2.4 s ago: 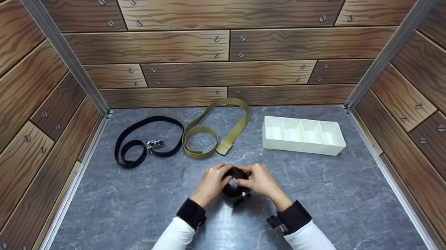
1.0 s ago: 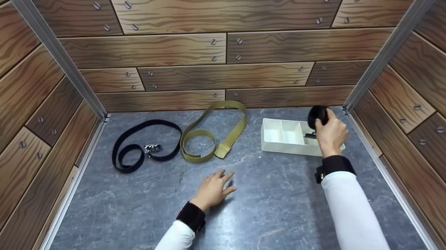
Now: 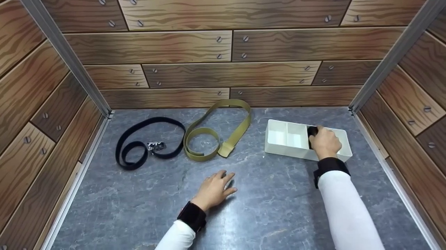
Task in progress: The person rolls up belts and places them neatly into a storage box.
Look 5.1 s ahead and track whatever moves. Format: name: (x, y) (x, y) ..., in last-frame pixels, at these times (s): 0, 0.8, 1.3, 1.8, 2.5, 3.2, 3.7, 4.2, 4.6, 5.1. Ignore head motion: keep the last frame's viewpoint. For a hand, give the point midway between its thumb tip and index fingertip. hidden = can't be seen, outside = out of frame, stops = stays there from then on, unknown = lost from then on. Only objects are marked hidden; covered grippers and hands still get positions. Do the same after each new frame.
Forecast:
olive green canvas belt: (215, 131) (215, 131) (216, 134) (223, 153) (218, 154) (219, 154) (222, 156) (224, 157) (224, 155) (224, 154)
left hand: (241, 182) (225, 170) (217, 168) (219, 193) (210, 192) (211, 185) (217, 185) (220, 184) (216, 178) (217, 175)
right hand: (318, 134) (294, 131) (249, 168) (246, 165) (272, 172) (278, 172) (248, 178) (245, 185) stops

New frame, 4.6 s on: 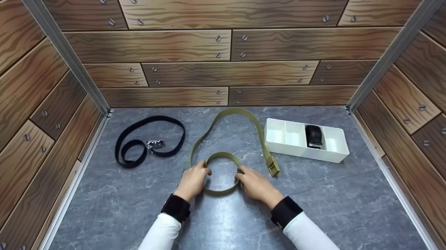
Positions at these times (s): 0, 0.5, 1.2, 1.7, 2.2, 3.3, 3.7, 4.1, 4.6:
olive green canvas belt: (223, 153) (223, 152) (222, 156) (221, 161) (220, 164) (214, 165) (215, 165) (216, 167) (218, 171)
left hand: (215, 176) (216, 172) (217, 169) (218, 180) (219, 181) (223, 178) (221, 176) (222, 179) (223, 181)
right hand: (244, 182) (244, 180) (242, 164) (238, 167) (239, 171) (228, 176) stops

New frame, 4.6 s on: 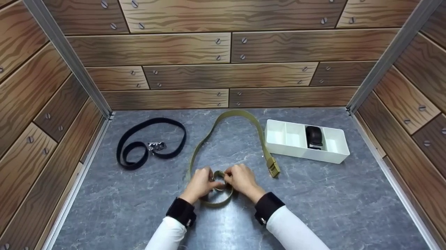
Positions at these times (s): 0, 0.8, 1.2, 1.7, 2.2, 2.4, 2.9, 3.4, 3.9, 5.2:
olive green canvas belt: (218, 172) (218, 180) (219, 180) (219, 180) (219, 177) (218, 176) (231, 144) (236, 144) (238, 146) (238, 154)
left hand: (224, 182) (219, 184) (220, 183) (220, 183) (216, 182) (212, 182) (211, 182) (211, 182) (209, 181) (169, 181)
right hand: (231, 177) (228, 181) (228, 181) (229, 181) (282, 164) (298, 167) (330, 167) (256, 159) (256, 159) (270, 158)

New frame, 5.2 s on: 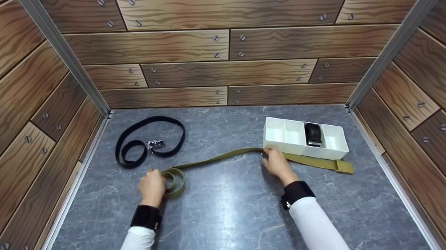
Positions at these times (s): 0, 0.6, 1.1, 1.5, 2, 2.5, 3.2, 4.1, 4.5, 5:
olive green canvas belt: (237, 152) (236, 148) (239, 144) (242, 142) (242, 142) (244, 138) (247, 133) stops
left hand: (168, 179) (173, 182) (200, 185) (208, 184) (209, 184) (204, 187) (200, 187) (203, 185) (204, 184) (206, 181)
right hand: (269, 156) (256, 162) (224, 170) (218, 173) (216, 174) (216, 173) (221, 168) (222, 163) (216, 187) (218, 185)

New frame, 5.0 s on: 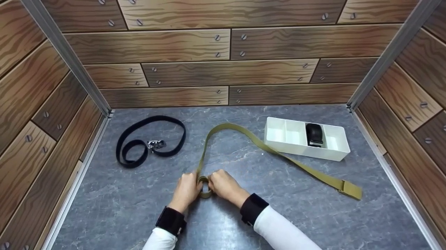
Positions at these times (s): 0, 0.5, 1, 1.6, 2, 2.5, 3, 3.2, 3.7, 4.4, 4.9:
olive green canvas belt: (247, 133) (248, 135) (249, 136) (249, 138) (250, 140) (251, 141) (250, 142) (251, 144) (250, 144) (251, 150) (251, 154)

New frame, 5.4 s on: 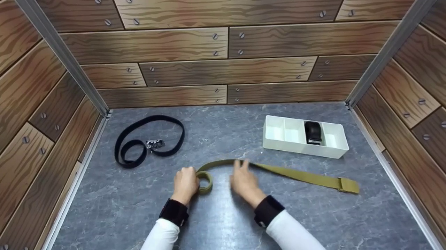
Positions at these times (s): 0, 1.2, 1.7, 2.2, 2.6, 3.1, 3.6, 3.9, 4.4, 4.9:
olive green canvas belt: (252, 165) (242, 150) (245, 146) (246, 146) (246, 146) (246, 146) (246, 148) (246, 148) (247, 150) (248, 153)
left hand: (202, 180) (197, 184) (209, 183) (211, 182) (213, 182) (215, 182) stops
right hand: (242, 171) (262, 170) (222, 185) (220, 181) (225, 184) (225, 182) (222, 179) (226, 183) (223, 180) (228, 185)

